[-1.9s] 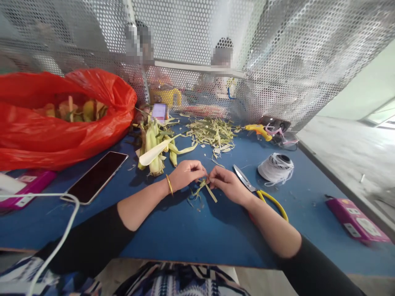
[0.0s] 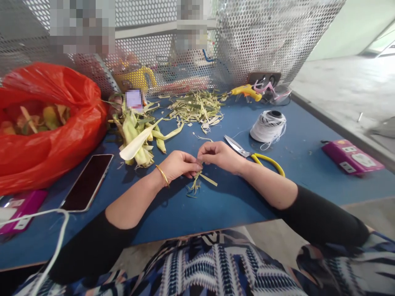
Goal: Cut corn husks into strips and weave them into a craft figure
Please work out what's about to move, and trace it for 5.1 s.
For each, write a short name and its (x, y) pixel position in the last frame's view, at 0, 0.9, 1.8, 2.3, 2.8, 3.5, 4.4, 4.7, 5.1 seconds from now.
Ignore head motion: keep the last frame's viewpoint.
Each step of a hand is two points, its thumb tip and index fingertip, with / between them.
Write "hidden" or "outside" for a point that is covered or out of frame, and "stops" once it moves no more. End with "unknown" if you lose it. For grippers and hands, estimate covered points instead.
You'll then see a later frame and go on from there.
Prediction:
small woven corn husk figure: (199, 171) (199, 171) (198, 167) (198, 167) (196, 166) (196, 163) (195, 162) (197, 161) (202, 154)
left hand: (205, 170)/(201, 168) (208, 166)/(197, 164) (206, 164)/(195, 160) (201, 163)/(196, 159) (194, 158)/(197, 156) (197, 154)/(196, 156) stops
right hand: (198, 159)/(200, 162) (197, 157)/(203, 157) (202, 158)/(195, 152) (204, 162)/(201, 163) (203, 161)/(199, 161) (199, 158)/(196, 156) (197, 156)/(199, 158) (202, 154)/(201, 155) (206, 149)/(205, 150)

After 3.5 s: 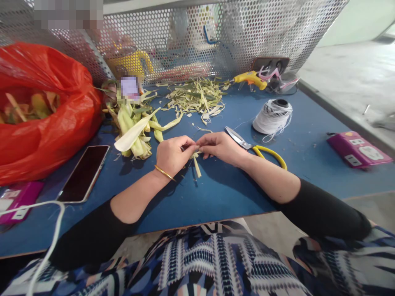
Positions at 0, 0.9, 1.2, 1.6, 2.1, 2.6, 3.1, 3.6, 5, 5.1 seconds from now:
small woven corn husk figure: (195, 155) (194, 154) (196, 152) (201, 146) (200, 144) (195, 143) (194, 143) (192, 143) (186, 136) (187, 137)
left hand: (197, 146)/(195, 148) (198, 145)/(196, 147) (198, 145)/(196, 148) (198, 144)/(196, 148) (198, 142)/(192, 147) (192, 142)/(190, 147) (191, 142)/(188, 147) (188, 140)/(185, 146) (180, 135)/(179, 142) (181, 136)/(180, 144)
right hand: (198, 150)/(195, 148) (196, 148)/(198, 149) (201, 146)/(200, 147) (205, 140)/(205, 141) (203, 138)/(203, 140) (210, 136)/(206, 140) (204, 136)/(204, 139) (206, 137)/(206, 138) (200, 135)/(205, 141) (202, 131)/(206, 137)

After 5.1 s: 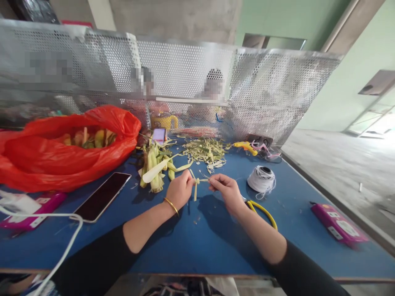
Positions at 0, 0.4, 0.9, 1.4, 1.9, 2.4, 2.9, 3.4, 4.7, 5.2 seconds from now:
small woven corn husk figure: (197, 181) (198, 185) (198, 189) (196, 199) (198, 199) (205, 190) (203, 191) (197, 188) (199, 153) (204, 161)
scissors with red and yellow handles: (252, 205) (252, 205) (252, 205) (252, 205) (252, 205) (252, 205) (252, 205) (240, 207) (220, 171) (218, 172)
left hand: (191, 179)/(190, 185) (193, 182)/(192, 187) (198, 186)/(197, 191) (200, 185)/(198, 189) (201, 186)/(198, 190) (206, 182)/(201, 183) (206, 189)/(205, 191) (200, 187)/(198, 190) (201, 151)/(198, 153) (205, 159)/(204, 160)
right hand: (209, 179)/(210, 184) (206, 180)/(212, 189) (200, 190)/(197, 190) (199, 193)/(200, 194) (198, 196)/(197, 198) (205, 181)/(208, 187) (209, 176)/(210, 182) (228, 188)/(228, 185) (221, 175)/(215, 177) (214, 177)/(212, 178)

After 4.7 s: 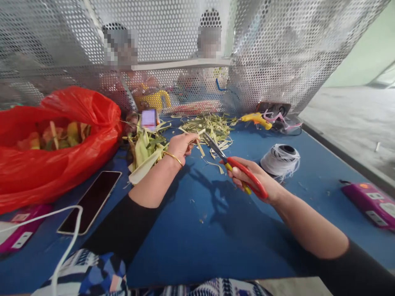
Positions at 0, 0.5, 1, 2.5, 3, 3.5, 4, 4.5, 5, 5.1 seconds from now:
small woven corn husk figure: (197, 138) (205, 148) (205, 149) (207, 149) (208, 146) (200, 132) (203, 136) stops
scissors with red and yellow handles: (227, 162) (225, 163) (225, 163) (230, 161) (237, 156) (230, 160) (231, 161) (231, 160) (234, 156) (237, 155)
left hand: (200, 136)/(196, 139) (207, 145)/(204, 147) (207, 145)/(203, 147) (213, 146)/(212, 149) (212, 139)/(210, 141) (200, 132)/(197, 129) (203, 134)/(200, 132) stops
right hand: (229, 169)/(221, 168) (219, 171)/(217, 169) (219, 169)/(220, 173) (229, 167)/(232, 174) (232, 162)/(226, 158) (226, 177)/(222, 161) (224, 174)/(222, 162) (224, 172)/(222, 168) (226, 168)/(225, 158) (228, 167)/(225, 156)

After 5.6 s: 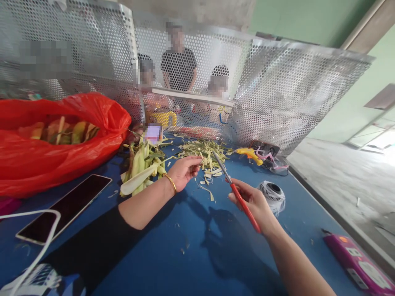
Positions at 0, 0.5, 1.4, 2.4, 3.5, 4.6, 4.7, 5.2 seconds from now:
small woven corn husk figure: (201, 160) (204, 164) (206, 167) (229, 188) (231, 190) (227, 187) (225, 182) (228, 191)
scissors with red and yellow handles: (231, 183) (226, 187) (227, 186) (228, 211) stops
left hand: (204, 161)/(202, 159) (207, 166)/(205, 167) (207, 164)/(206, 166) (228, 191)/(223, 188) (237, 192)/(229, 195) (235, 195)/(229, 193) (232, 189)/(227, 187) (233, 187)/(230, 190)
right hand: (224, 194)/(222, 182) (221, 199)/(216, 191) (220, 193)/(220, 194) (226, 189)/(226, 189) (230, 189)/(230, 185) (239, 182)/(237, 180) (234, 185)/(232, 185) (223, 194)/(223, 204)

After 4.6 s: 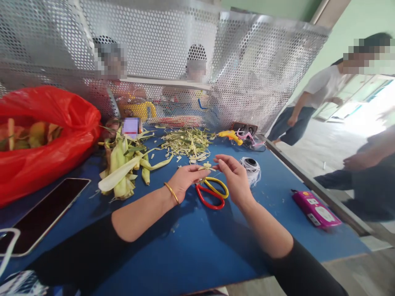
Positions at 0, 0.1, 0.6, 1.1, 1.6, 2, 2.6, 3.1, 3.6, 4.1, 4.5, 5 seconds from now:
small woven corn husk figure: (207, 167) (205, 163) (207, 170) (205, 169) (202, 170) (202, 171) (188, 207) hidden hidden hidden hidden hidden
scissors with red and yellow handles: (204, 185) (204, 185) (204, 185) (204, 185) (204, 185) (204, 185) (204, 185) (200, 182) (200, 176) (197, 173) (195, 179) (197, 180)
broad pale corn husk leaf: (120, 173) (120, 173) (120, 173) (120, 173) (120, 173) (120, 173) (120, 173) (120, 173) (120, 173) (118, 174) (147, 155) (188, 177)
left hand: (215, 172)/(210, 172) (212, 168)/(207, 167) (211, 166)/(210, 169) (208, 158)/(207, 168) (206, 158)/(200, 164) (208, 161)/(201, 169) (180, 143)/(181, 153) (183, 153)/(181, 154) (146, 144)/(146, 142) (110, 173)/(111, 174) (141, 172)/(139, 179) (179, 191)/(172, 201)
right hand: (217, 160)/(216, 159) (213, 164)/(212, 164) (202, 173)/(204, 183) (205, 171)/(207, 182) (207, 166)/(204, 178) (199, 177)/(204, 181) (197, 214)/(200, 213) (213, 193)/(207, 183) (210, 189)/(202, 175) (204, 182)/(200, 171) (195, 176)/(195, 173) (194, 164)/(199, 165)

